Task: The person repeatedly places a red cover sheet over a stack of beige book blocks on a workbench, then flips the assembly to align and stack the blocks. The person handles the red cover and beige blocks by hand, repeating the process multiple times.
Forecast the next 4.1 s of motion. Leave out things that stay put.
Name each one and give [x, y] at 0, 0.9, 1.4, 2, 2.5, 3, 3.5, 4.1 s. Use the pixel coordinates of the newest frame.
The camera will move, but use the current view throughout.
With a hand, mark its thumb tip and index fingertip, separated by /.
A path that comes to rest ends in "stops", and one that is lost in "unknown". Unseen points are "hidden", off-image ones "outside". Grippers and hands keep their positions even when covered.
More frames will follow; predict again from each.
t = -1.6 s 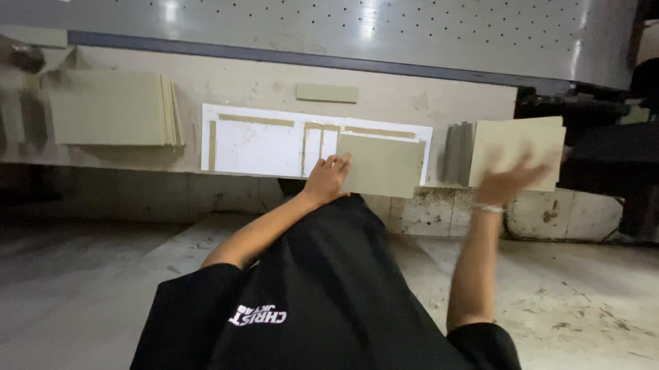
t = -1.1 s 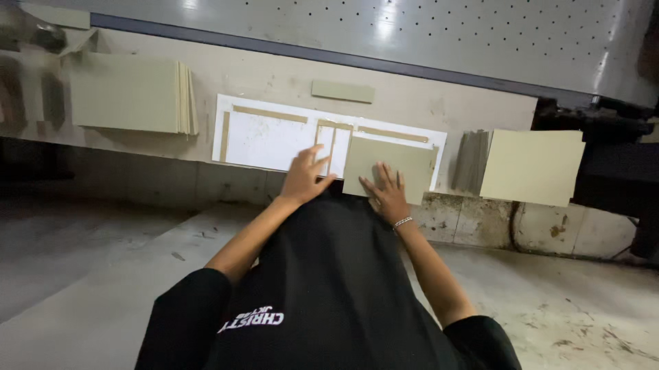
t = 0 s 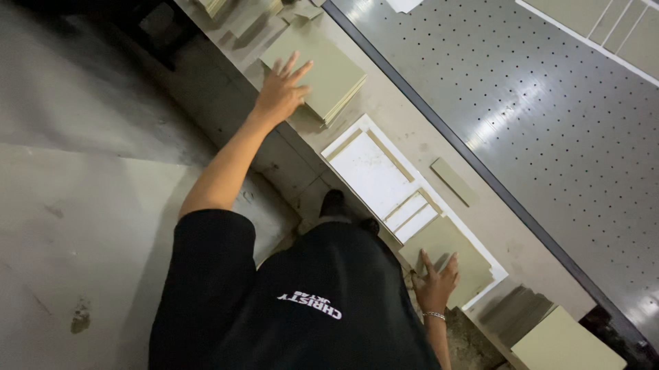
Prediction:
beige cardboard panel: [312, 68] [360, 181] [371, 171] [375, 171] stops
narrow beige cardboard strip: [451, 181] [451, 181] [449, 175] [446, 177] [424, 222] [419, 219] [421, 223] [422, 225]
narrow beige cardboard strip: hidden hidden hidden hidden [451, 179] [416, 195] [406, 211] [409, 213]
left hand: [302, 100]/[303, 93] [357, 221]/[369, 220] [366, 206]/[381, 212] [373, 225]/[388, 208] [445, 167]/[456, 154] [402, 212]/[411, 198] [401, 227]/[407, 216] [395, 235]/[423, 210]
right hand: [412, 274]/[423, 252] [427, 238]/[453, 221] [442, 190]/[464, 168] [455, 186]/[467, 172] [414, 234]/[430, 226] [408, 225]/[425, 217] [415, 224]/[436, 214] [415, 225]/[437, 207]

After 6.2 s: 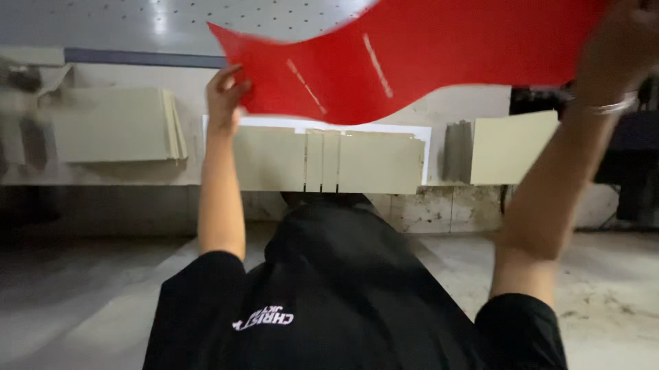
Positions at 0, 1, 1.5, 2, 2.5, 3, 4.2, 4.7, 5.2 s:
red cover sheet with white back: [376, 60] [336, 155] [339, 155] [327, 157] [300, 167] [300, 163] [315, 150] [305, 147] [314, 156]
left hand: [250, 83]/[241, 69] [206, 155]/[204, 132] [209, 159]/[208, 136] [208, 162]/[207, 138] [208, 167]/[207, 136] [207, 160]/[209, 134] [338, 153]/[328, 149] [257, 145]/[245, 123] [262, 148]/[247, 126]
right hand: [624, 3]/[616, 17] [414, 160]/[418, 146] [415, 160]/[418, 145] [416, 158]/[417, 143] [414, 158]/[415, 145] [417, 158]/[417, 144] [385, 143]/[399, 122] [306, 150]/[311, 132] [380, 152]/[400, 129]

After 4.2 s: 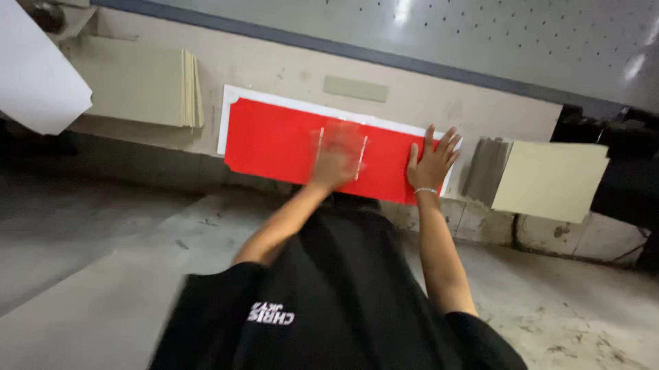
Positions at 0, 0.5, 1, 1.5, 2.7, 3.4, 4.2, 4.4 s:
red cover sheet with white back: [338, 151] [328, 151] [335, 159] [333, 169] hidden outside stops
beige cardboard panel: [549, 181] [549, 181] [549, 181] [549, 181] [549, 181] [542, 179] [588, 186] [537, 181]
left hand: [361, 153]/[351, 147] [277, 127]/[269, 102] [283, 132]/[271, 106] [320, 178]/[339, 177] unknown
right hand: [412, 147]/[432, 127] [327, 142]/[337, 123] [405, 156]/[432, 136] [353, 186]/[342, 169] outside [471, 216]/[521, 188] [585, 231]/[583, 210] [509, 209]/[515, 209]

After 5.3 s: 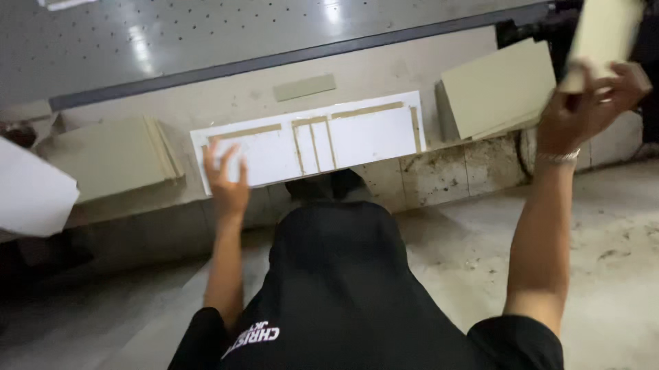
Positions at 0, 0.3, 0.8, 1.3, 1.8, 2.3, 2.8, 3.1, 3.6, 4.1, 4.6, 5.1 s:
beige cardboard panel: [604, 36] [377, 129] [376, 147] [371, 138] [369, 142] [368, 140] stops
beige cardboard panel: [103, 158] [103, 158] [104, 159] [97, 162] [103, 169] [238, 172] [250, 163] stops
narrow beige cardboard strip: [304, 87] [304, 87] [304, 87] [304, 87] [304, 87] [304, 87] [304, 87] [298, 91] [328, 144] [323, 150] [320, 143] [316, 141]
narrow beige cardboard strip: hidden hidden hidden hidden hidden hidden hidden hidden hidden hidden [9, 126] [232, 125]
left hand: [241, 157]/[234, 144] [181, 188]/[130, 169] [140, 188]/[124, 167] [136, 180]/[129, 164] [148, 178]/[148, 167] [282, 192]/[281, 177] [287, 188]/[291, 172] [290, 191]/[290, 171] [287, 167]/[285, 151] [75, 123]/[26, 113] [30, 136]/outside [236, 151]/[243, 145]
right hand: [582, 79]/[581, 67] [366, 170]/[365, 157] [362, 164]/[346, 160] [352, 165]/[333, 150] [353, 175]/[329, 154] [350, 176]/[330, 151] [328, 151]/[326, 126] [307, 103]/[302, 83] [323, 153]/[324, 135] [318, 168]/[325, 141] [321, 161]/[319, 137] [308, 162]/[312, 139]

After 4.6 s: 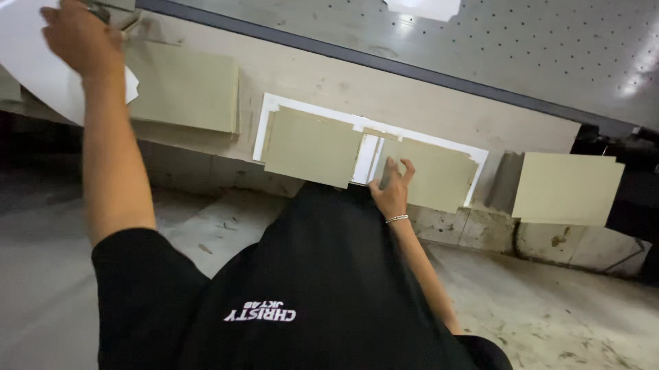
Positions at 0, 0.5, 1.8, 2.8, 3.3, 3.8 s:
narrow beige cardboard strip: [97, 13] [331, 123] [360, 160] stops
left hand: [112, 32]/[82, 7] [324, 149]/[332, 145] [353, 184]/[367, 152] [342, 169]/[348, 147] [303, 159]/[293, 164] [178, 196]/[180, 196]
right hand: [378, 180]/[389, 159] [366, 176]/[380, 155] [375, 169]/[385, 144] [397, 175]/[412, 152] [301, 151]/[299, 131] [122, 162]/[94, 150]

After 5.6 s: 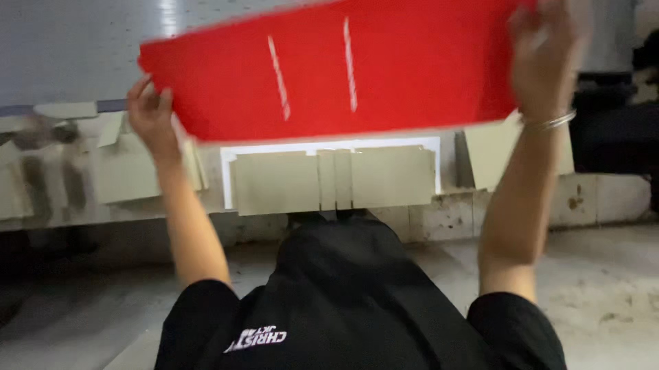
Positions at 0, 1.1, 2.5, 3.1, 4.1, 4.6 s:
red cover sheet with white back: [319, 72] [326, 180] stops
left hand: [166, 93]/[154, 84] [226, 177]/[230, 160] [227, 184]/[230, 165] [226, 188]/[231, 163] [242, 176]/[233, 157] [251, 172]/[231, 156]
right hand: [509, 44]/[514, 10] [422, 163]/[429, 153] [419, 163]/[426, 153] [417, 164]/[425, 152] [393, 160]/[399, 154] [363, 165]/[373, 144]

